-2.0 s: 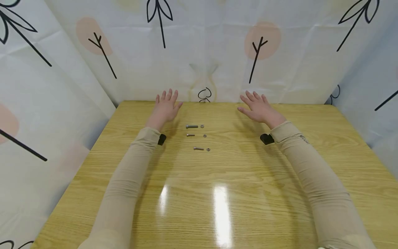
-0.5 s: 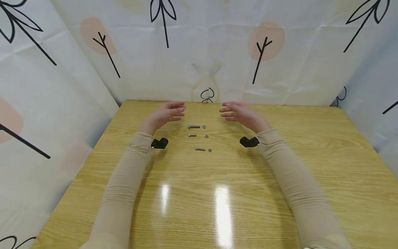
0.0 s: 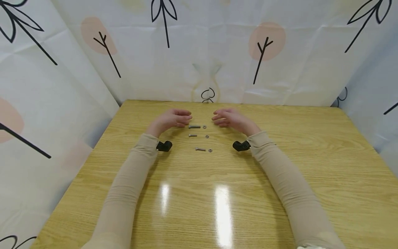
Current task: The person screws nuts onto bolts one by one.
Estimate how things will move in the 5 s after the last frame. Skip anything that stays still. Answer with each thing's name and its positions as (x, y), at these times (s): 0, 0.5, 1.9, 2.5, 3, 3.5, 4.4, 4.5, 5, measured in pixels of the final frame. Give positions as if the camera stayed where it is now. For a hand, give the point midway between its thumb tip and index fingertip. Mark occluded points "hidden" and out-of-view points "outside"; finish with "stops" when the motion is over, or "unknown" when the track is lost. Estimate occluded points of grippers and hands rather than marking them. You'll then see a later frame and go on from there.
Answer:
large silver bolt: (195, 127) (195, 127) (195, 127) (195, 127) (196, 124) (205, 113) (218, 109) stops
silver hex nut: (205, 127) (205, 127) (205, 127) (205, 127) (209, 120) (218, 111) (225, 109) stops
left hand: (189, 116) (192, 122) (191, 126) (191, 127) (193, 124) (201, 114) (213, 109) (214, 109) (216, 110)
right hand: (215, 113) (208, 122) (203, 127) (203, 128) (208, 119) (218, 109) (227, 108) stops

